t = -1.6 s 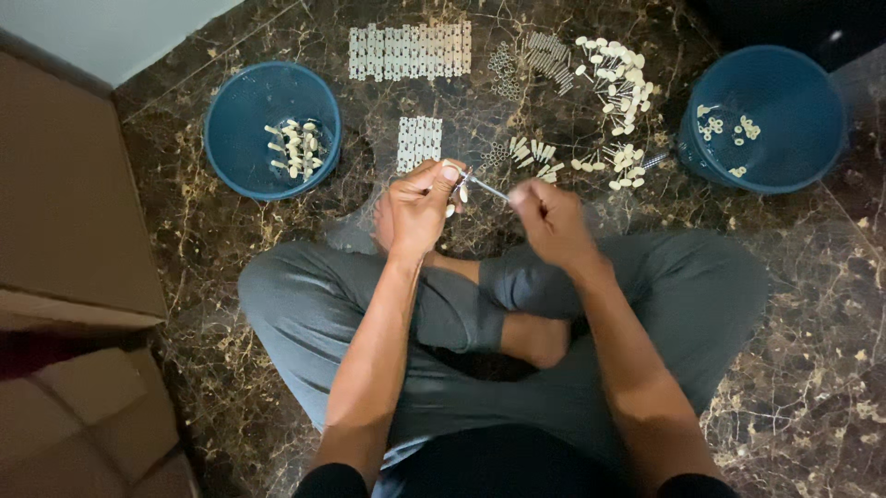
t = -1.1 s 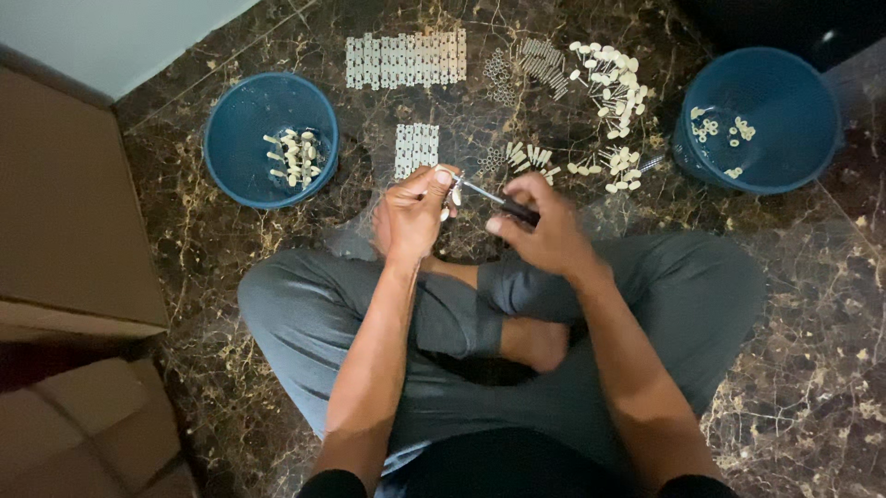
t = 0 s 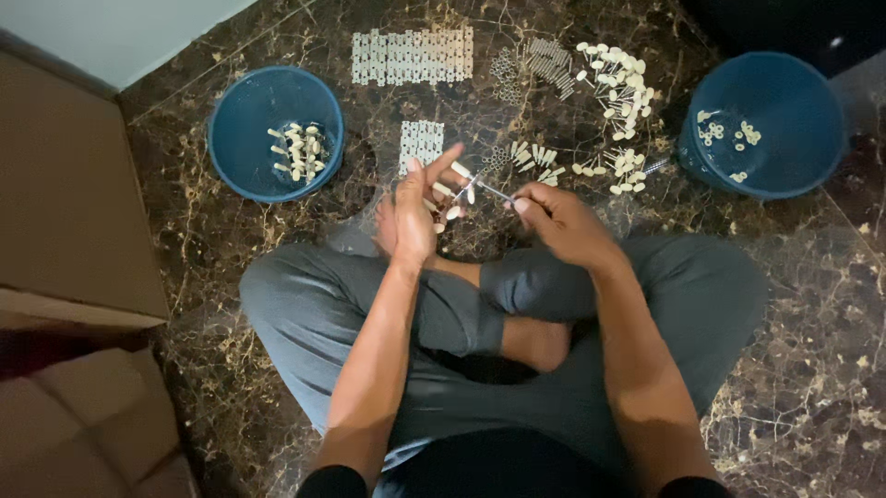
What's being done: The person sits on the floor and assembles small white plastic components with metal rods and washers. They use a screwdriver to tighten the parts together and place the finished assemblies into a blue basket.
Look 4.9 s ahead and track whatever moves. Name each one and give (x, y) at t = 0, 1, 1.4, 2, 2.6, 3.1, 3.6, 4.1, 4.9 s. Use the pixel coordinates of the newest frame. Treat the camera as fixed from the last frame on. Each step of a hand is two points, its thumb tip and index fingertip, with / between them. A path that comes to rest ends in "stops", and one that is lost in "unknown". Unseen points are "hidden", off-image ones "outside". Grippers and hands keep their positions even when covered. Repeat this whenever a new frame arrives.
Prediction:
black-handled screwdriver: (515, 202) (537, 176) (534, 178) (542, 171) (542, 170) (528, 178) (538, 168) (533, 171) (543, 182)
three-peg tuner assembly with white knobs: (455, 194) (485, 208) (486, 206) (489, 197) (488, 196) (482, 202) (480, 187) (478, 187) (486, 190)
left hand: (413, 159)/(458, 149) (473, 187)/(479, 144) (477, 189)/(483, 154) (471, 179)/(482, 174) (470, 189)/(481, 174) (460, 175)/(471, 159) (491, 194)/(473, 149) (478, 185)/(473, 177) (477, 184)/(477, 182)
right hand: (519, 195)/(511, 213) (514, 193)/(513, 188) (514, 190)/(514, 187) (521, 180)/(521, 178) (521, 182)/(518, 180) (507, 199)/(503, 177) (511, 188)/(509, 184) (514, 192)/(513, 191) (514, 194)/(511, 197)

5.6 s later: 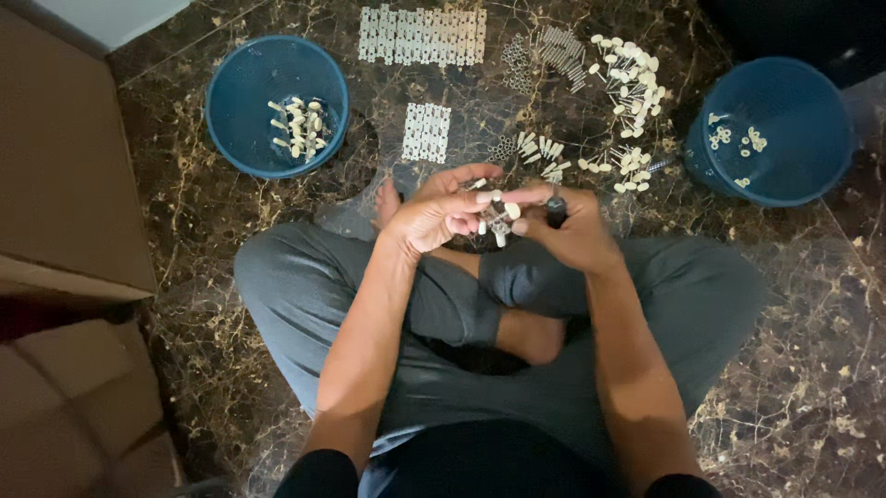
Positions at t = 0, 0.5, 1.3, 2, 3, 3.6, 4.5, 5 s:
black-handled screwdriver: (555, 208) (529, 205) (508, 203) (508, 197) (508, 168) (476, 153) (482, 220) (482, 220)
three-peg tuner assembly with white knobs: (496, 219) (490, 225) (472, 217) (473, 212) (456, 165) (388, 127) (343, 133) (291, 125)
left hand: (487, 198)/(498, 174) (491, 211)/(503, 184) (473, 194)/(487, 172) (465, 170)/(477, 171) (449, 159)/(448, 142) (391, 142)/(373, 118) (344, 138)/(326, 114) (236, 164)/(222, 166)
right hand: (509, 219)/(507, 198) (502, 217)/(512, 234) (483, 222)/(490, 238) (497, 213)/(502, 230) (478, 183)/(476, 185) (480, 165)/(472, 164) (367, 135)/(357, 129) (298, 136)/(305, 139)

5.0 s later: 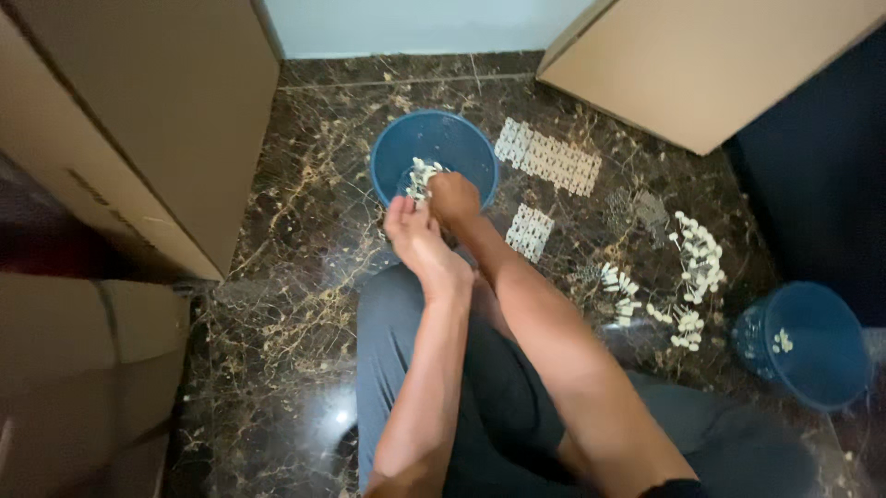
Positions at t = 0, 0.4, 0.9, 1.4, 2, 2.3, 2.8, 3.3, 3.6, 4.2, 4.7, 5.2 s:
perforated metal tuner plate: (543, 239) (543, 239) (543, 239) (544, 260) (545, 284) (556, 294) (574, 295) (574, 295) (573, 293) (581, 304) (589, 296) (594, 300)
left hand: (424, 209)/(398, 202) (423, 209)/(410, 198) (532, 231)/(534, 223) (586, 271)/(581, 265) (562, 284)/(569, 283) (581, 287)/(583, 282) (596, 288)/(606, 280) (594, 284)/(606, 280) (594, 286)/(605, 279) (599, 296)/(605, 292) (602, 297)/(609, 296) (607, 288)/(615, 300)
right hand: (432, 195)/(433, 199) (474, 171)/(469, 171) (565, 244)/(563, 250) (598, 280)/(590, 288) (703, 305)/(698, 304) (682, 323)/(684, 333) (687, 325)/(689, 332) (668, 331)/(674, 335) (677, 327)/(682, 334) (619, 304)/(615, 293) (625, 299)/(624, 297) (619, 299)/(624, 298)

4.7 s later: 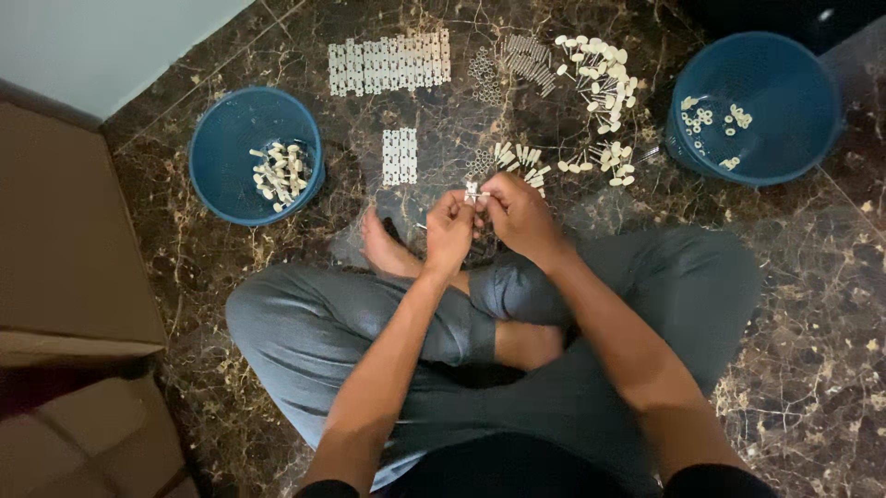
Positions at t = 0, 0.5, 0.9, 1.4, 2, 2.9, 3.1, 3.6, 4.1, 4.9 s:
perforated metal tuner plate: (471, 202) (472, 206) (473, 204) (473, 199) (475, 203) (480, 215) (478, 221) (477, 225) stops
left hand: (469, 202)/(476, 197) (462, 194)/(477, 200) (466, 199)/(477, 204) (469, 201)/(478, 200) (471, 199)/(480, 199) (477, 199)/(478, 175) (476, 200)/(472, 182) (475, 203)/(470, 187) stops
right hand: (485, 195)/(482, 194) (484, 196)/(489, 192) (488, 194)/(490, 189) (484, 191)/(487, 189) (488, 187)/(486, 184) (495, 180)/(482, 178) (487, 187)/(481, 190) (487, 190)/(478, 195) (485, 192)/(476, 192) (480, 200)/(477, 204)

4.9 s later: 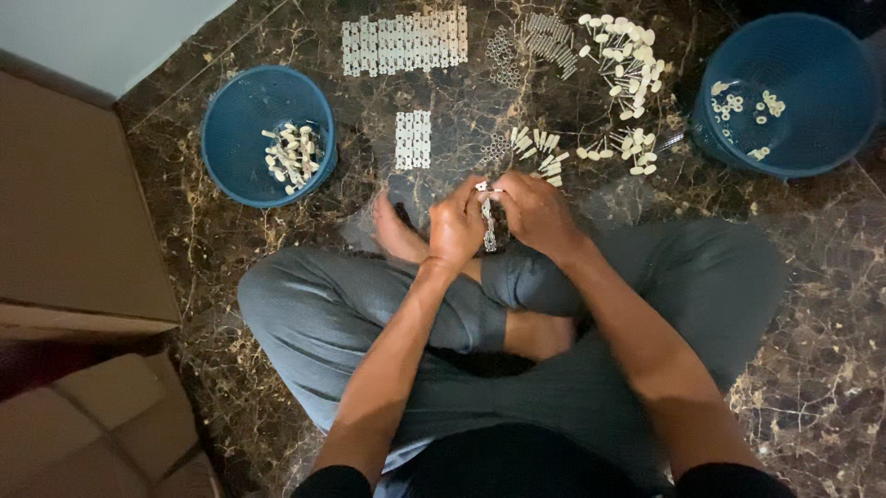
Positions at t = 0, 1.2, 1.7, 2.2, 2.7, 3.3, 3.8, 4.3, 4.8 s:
perforated metal tuner plate: (487, 217) (487, 209) (485, 208) (447, 193) (454, 186) stops
metal peg with white knob: (493, 194) (498, 180) (496, 181) (452, 162) (462, 163) (465, 162) stops
left hand: (481, 193)/(483, 181) (480, 190)/(484, 172) (477, 192)/(486, 185) (442, 174)/(447, 171) (451, 174)/(456, 170) stops
right hand: (494, 189)/(491, 193) (506, 175)/(497, 173) (505, 176)/(496, 173) (527, 152)/(524, 152) (558, 142)/(557, 135) (525, 159)/(525, 157) (525, 156)/(524, 159) (517, 181)/(519, 181) (495, 171)/(496, 171)

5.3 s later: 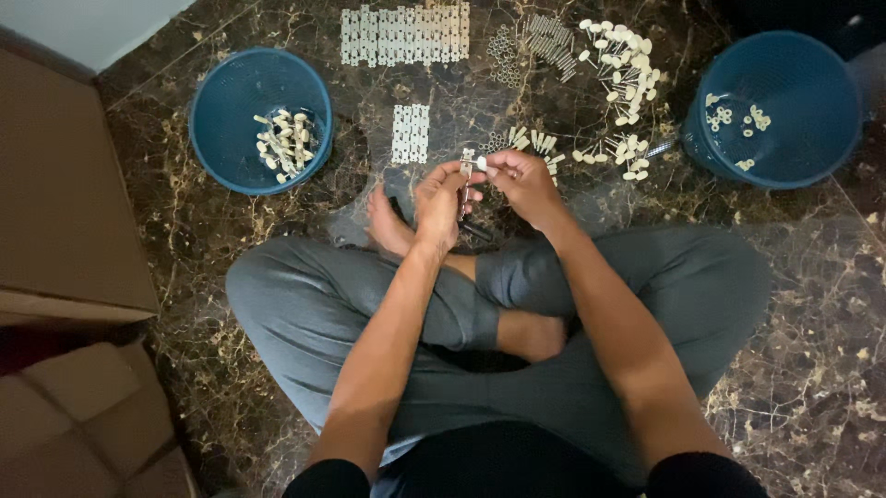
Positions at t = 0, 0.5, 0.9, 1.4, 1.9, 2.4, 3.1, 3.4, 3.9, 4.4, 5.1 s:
perforated metal tuner plate: (464, 184) (480, 188) (482, 188) (482, 186) (482, 187) (469, 186) (478, 193) (483, 198) (493, 207) (473, 191) (475, 190)
metal peg with white knob: (478, 163) (495, 172) (497, 173) (497, 176) (497, 174) (481, 167) (487, 170) (487, 169) (489, 174) (470, 163) (473, 162)
left hand: (462, 173)/(468, 165) (480, 181)/(479, 167) (483, 179)/(478, 167) (481, 183)/(485, 166) (480, 183)/(489, 168) (466, 183)/(471, 166) (474, 181)/(481, 166) (482, 184)/(486, 166) (489, 192)/(489, 181) (468, 183)/(472, 170) (470, 182)/(474, 169)
right hand: (490, 165)/(483, 159) (490, 174)/(486, 165) (491, 177)/(490, 167) (492, 168)/(493, 159) (495, 164)/(492, 160) (496, 171)/(499, 171) (484, 170)/(479, 167) (483, 169)/(474, 177) (484, 174)/(479, 184) (525, 145)/(524, 141) (497, 160)/(501, 163)

